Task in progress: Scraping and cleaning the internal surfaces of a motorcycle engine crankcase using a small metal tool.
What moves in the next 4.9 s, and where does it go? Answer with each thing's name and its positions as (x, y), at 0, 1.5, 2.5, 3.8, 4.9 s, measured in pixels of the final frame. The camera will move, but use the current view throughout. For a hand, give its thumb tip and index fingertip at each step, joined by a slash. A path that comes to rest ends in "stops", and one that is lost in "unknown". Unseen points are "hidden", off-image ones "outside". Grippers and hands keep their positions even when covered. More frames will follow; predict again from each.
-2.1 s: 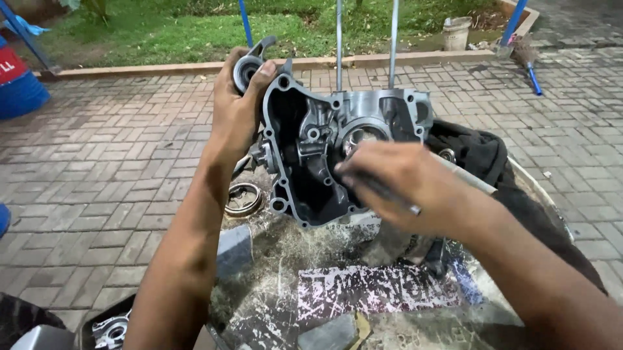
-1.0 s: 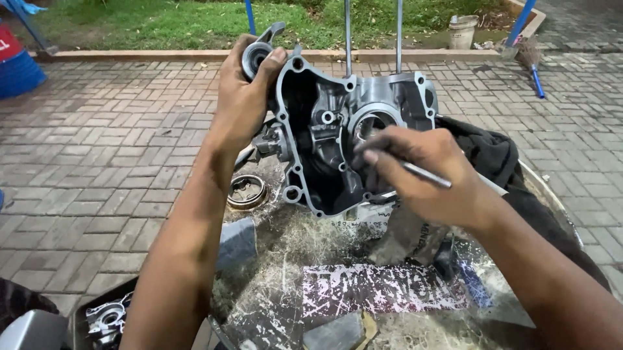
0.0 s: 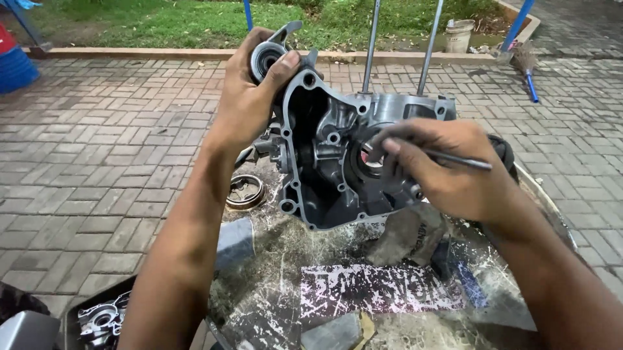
right hand: (390, 151)/(376, 149) (396, 147)/(383, 143) (391, 156)/(372, 152) (397, 147)/(376, 149) (407, 128)/(387, 125)

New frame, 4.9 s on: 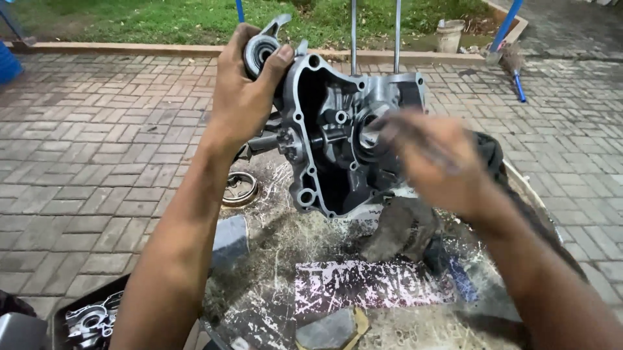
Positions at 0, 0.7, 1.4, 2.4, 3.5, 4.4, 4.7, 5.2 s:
grey metal engine crankcase half: (349, 132) (360, 138) (362, 150) (361, 157) (361, 152) stops
thin metal brush tool: (417, 141) (448, 132) (429, 154) (412, 178) (387, 196) (410, 177) (390, 203) (401, 197)
left hand: (288, 47)/(274, 51) (305, 52)/(285, 52) (318, 59)/(299, 54) (319, 65)/(303, 56) (317, 52)/(301, 54) (320, 53)/(304, 53) stops
right hand: (401, 124)/(382, 121) (411, 119)/(416, 110) (397, 150)/(400, 145) (380, 170)/(377, 163) (355, 191)/(366, 185) (377, 181)/(383, 185) (361, 192)/(385, 204) (363, 194)/(374, 203)

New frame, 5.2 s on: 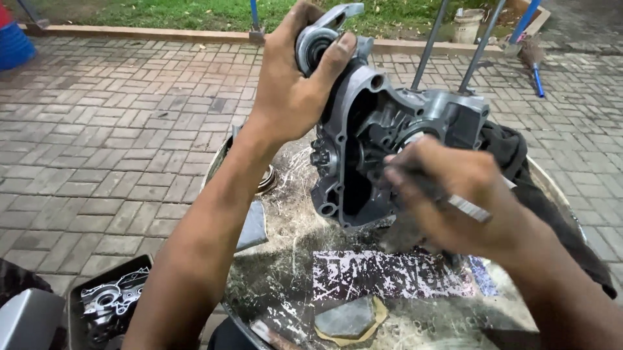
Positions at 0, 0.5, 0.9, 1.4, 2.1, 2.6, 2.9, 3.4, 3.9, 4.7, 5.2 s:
grey metal engine crankcase half: (389, 142) (393, 141) (387, 135) (375, 122) (389, 127) (382, 117) (383, 119) (381, 124) (380, 119) (378, 115) (378, 115)
thin metal brush tool: (430, 190) (460, 159) (494, 160) (426, 169) (418, 159) (491, 147) (426, 170) (431, 188) (408, 179) (400, 184) (390, 192)
left hand: (354, 37)/(337, 36) (355, 35)/(335, 41) (337, 28)/(318, 39) (313, 25)/(301, 37) (332, 22)/(320, 28) (316, 21)/(303, 34) (319, 22)/(310, 29) (317, 22)/(302, 38) (314, 22)/(304, 35) (308, 22)/(298, 33) (310, 22)/(299, 34)
right hand: (390, 185)/(401, 195) (427, 154)/(423, 152) (465, 140)/(456, 132) (402, 173)/(405, 161) (393, 165)/(395, 154) (448, 141)/(454, 148) (403, 170)/(401, 165) (404, 185)/(400, 184) (384, 180)/(382, 174) (375, 185)/(373, 180) (365, 182)/(360, 174)

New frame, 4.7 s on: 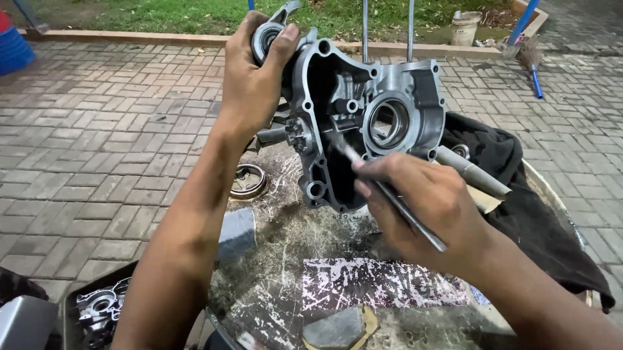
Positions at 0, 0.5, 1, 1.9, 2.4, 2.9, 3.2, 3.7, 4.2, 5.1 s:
grey metal engine crankcase half: (365, 120) (365, 119) (368, 127) (380, 147) (386, 145) (386, 141) (382, 134) (375, 150) (356, 118) (319, 125)
thin metal brush tool: (386, 191) (376, 199) (398, 193) (370, 181) (362, 212) (349, 217) (355, 205) (483, 177) (440, 153) (386, 183)
left hand: (291, 26)/(283, 37) (293, 27)/(284, 38) (300, 29)/(296, 30) (336, 40)/(313, 51) (353, 53)/(332, 52) (350, 48)/(339, 51) (341, 55)/(331, 42) (325, 45)/(317, 38) (284, 27)/(283, 40) (219, 35)/(245, 43)
right hand: (359, 192)/(359, 187) (350, 189)/(345, 180) (370, 174)/(357, 167) (351, 170)/(353, 148) (352, 176)/(368, 185) (351, 169)/(367, 193) (353, 173)/(358, 177) (439, 151)/(428, 132) (425, 155)/(407, 140) (375, 196)/(371, 177)

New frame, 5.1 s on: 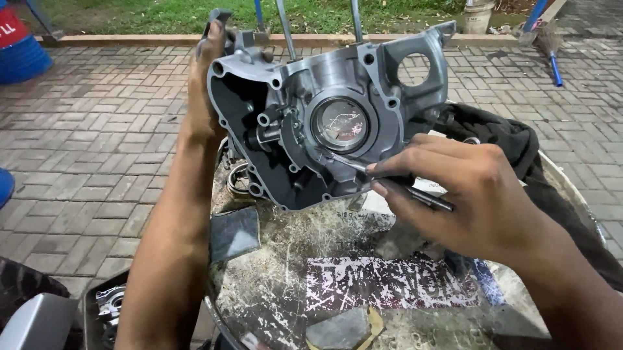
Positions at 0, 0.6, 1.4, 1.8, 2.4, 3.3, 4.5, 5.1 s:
grey metal engine crankcase half: (321, 122) (330, 136) (347, 121) (363, 125) (363, 122) (359, 148) (352, 135) (350, 135)
thin metal brush tool: (389, 181) (397, 216) (424, 190) (435, 178) (427, 152) (463, 153) (430, 164) (461, 145)
left hand: (215, 33)/(244, 40) (241, 30)/(254, 32) (269, 25)/(274, 25) (298, 25)/(287, 1) (300, 23)/(301, 20) (314, 42)/(304, 41) (314, 40)/(292, 41) (313, 42)/(295, 42)
right hand: (378, 194)/(374, 175) (384, 227)/(379, 213) (404, 199)/(406, 199) (410, 184)/(403, 185) (407, 163)/(396, 156) (441, 151)/(420, 158) (401, 139)/(393, 136) (429, 125)/(417, 121)

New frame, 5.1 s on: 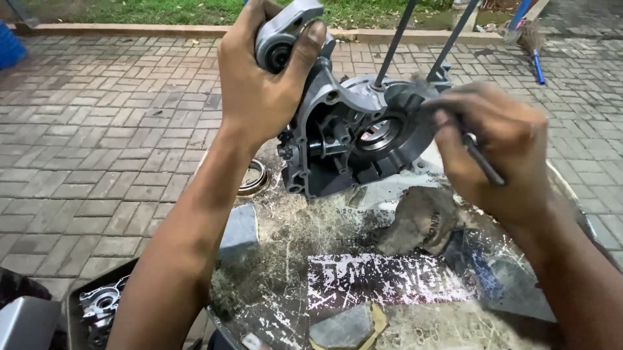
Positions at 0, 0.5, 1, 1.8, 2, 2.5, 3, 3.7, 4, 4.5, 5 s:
grey metal engine crankcase half: (356, 128) (356, 125) (354, 126) (351, 126) (351, 127) (353, 127) (351, 119) (337, 101) (315, 90) (314, 85) (321, 78)
thin metal brush tool: (465, 139) (479, 148) (410, 156) (394, 164) (394, 159) (395, 155) (406, 182) (382, 190) (379, 193) (376, 156) (309, 84)
left hand: (321, 29)/(298, 29) (319, 23)/(293, 26) (315, 22)/(300, 5) (315, 24)/(299, 8) (314, 21)/(299, 8) (317, 25)/(302, 8) (302, 13)/(285, 8) outside/(260, 7) outside/(225, 10) outside/(221, 15) outside/(243, 6)
right hand: (434, 118)/(421, 114) (446, 121)/(437, 115) (390, 155)/(378, 137) (378, 169)/(368, 145) (380, 167)/(368, 144) (381, 167)/(370, 143) (384, 182)/(368, 168) (362, 206)/(355, 185) (365, 210)/(346, 179) (379, 179)/(365, 163) (310, 95)/(312, 78)

